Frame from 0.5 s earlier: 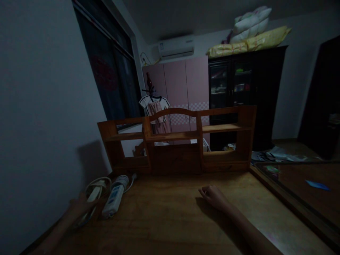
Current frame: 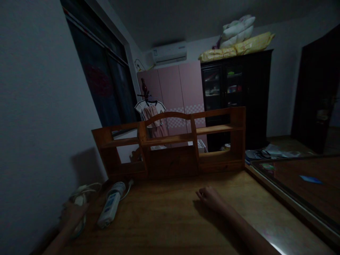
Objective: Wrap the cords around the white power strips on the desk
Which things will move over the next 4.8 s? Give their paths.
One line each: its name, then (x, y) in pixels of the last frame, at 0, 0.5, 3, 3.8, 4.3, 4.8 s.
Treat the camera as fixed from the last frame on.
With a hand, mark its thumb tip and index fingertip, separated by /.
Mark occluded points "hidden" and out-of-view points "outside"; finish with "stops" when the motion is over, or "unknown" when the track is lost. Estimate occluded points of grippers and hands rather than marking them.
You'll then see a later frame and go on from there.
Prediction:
cream-white power strip with cord: hidden (117, 174) (172, 189) (171, 188) (171, 191) (174, 196)

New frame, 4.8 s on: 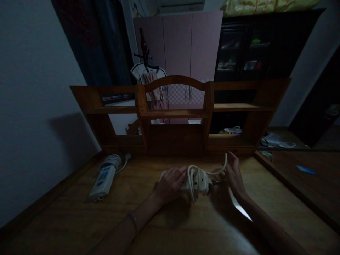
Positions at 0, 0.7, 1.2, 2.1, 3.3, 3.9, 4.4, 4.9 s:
cream-white power strip with cord: (184, 181) (181, 180) (173, 171) (181, 174) (188, 190) (166, 163) (163, 164) (162, 170)
left hand: (186, 186)/(190, 171) (183, 181)/(195, 173) (177, 174)/(179, 156) (183, 179)/(187, 164) (189, 189)/(201, 185) (168, 169)/(166, 151) (173, 163)/(168, 158) (163, 159)/(168, 164)
right hand: (227, 163)/(230, 154) (207, 182)/(198, 171) (196, 199)/(190, 192) (216, 168)/(217, 165) (222, 159)/(218, 168) (223, 166)/(218, 174) (214, 169)/(208, 164) (216, 166)/(211, 158)

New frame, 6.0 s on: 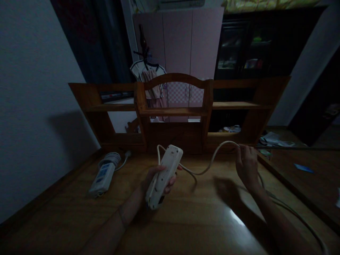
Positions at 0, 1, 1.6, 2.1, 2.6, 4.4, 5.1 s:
cream-white power strip with cord: (164, 177) hidden (188, 228) (185, 207) (184, 211) (181, 206) (168, 175)
right hand: (239, 150)/(236, 147) (197, 178)/(206, 156) (200, 184)/(193, 181) (205, 175)/(197, 169) (201, 176)/(198, 171) (201, 174)/(198, 172) (193, 184)/(194, 185)

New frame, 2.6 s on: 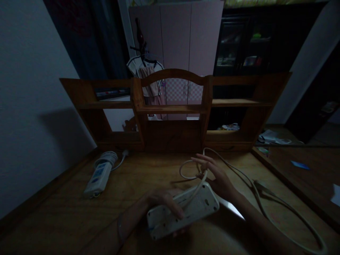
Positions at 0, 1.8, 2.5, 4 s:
cream-white power strip with cord: (183, 211) (180, 207) (166, 175) (172, 175)
left hand: (183, 216)/(194, 216) (176, 183)/(196, 205) (166, 155)/(176, 163) (187, 183)/(191, 164)
right hand: (200, 176)/(197, 170) (200, 173)/(198, 171) (193, 183)/(193, 184) (202, 185)/(207, 183)

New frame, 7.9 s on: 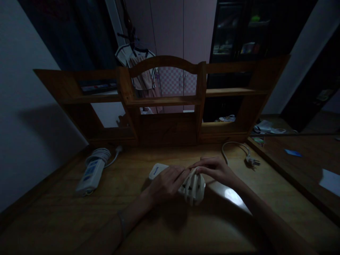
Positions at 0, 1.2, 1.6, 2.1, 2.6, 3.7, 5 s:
cream-white power strip with cord: (177, 181) (163, 175) (162, 178) (159, 161) (162, 168) (180, 190) (160, 158)
left hand: (185, 185)/(191, 172) (165, 154)/(172, 160) (167, 154)/(174, 167) (172, 158)/(161, 144) (178, 170)/(173, 148) (182, 193)/(194, 184) (170, 160)/(161, 145)
right hand: (198, 170)/(192, 167) (193, 169)/(190, 165) (193, 170)/(193, 169) (192, 173)/(195, 175) (191, 182)/(189, 180) (199, 176)/(201, 175) (191, 171)/(192, 170)

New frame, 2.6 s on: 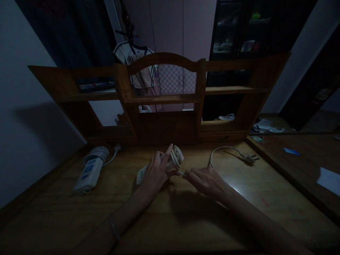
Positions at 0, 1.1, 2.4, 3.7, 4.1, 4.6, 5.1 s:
cream-white power strip with cord: (160, 166) (179, 188) (159, 157) (165, 167) (166, 170) (178, 181) (177, 189)
left hand: (177, 169)/(172, 146) (181, 191)/(193, 182) (169, 159)/(160, 143) (173, 167)/(173, 149) (175, 172)/(179, 156) (184, 182)/(194, 173) (179, 189)/(190, 181)
right hand: (190, 180)/(188, 179) (198, 174)/(200, 174) (190, 169)/(191, 169) (187, 184)/(183, 184) (188, 182)/(194, 181) (201, 175)/(208, 174) (196, 171)/(203, 177)

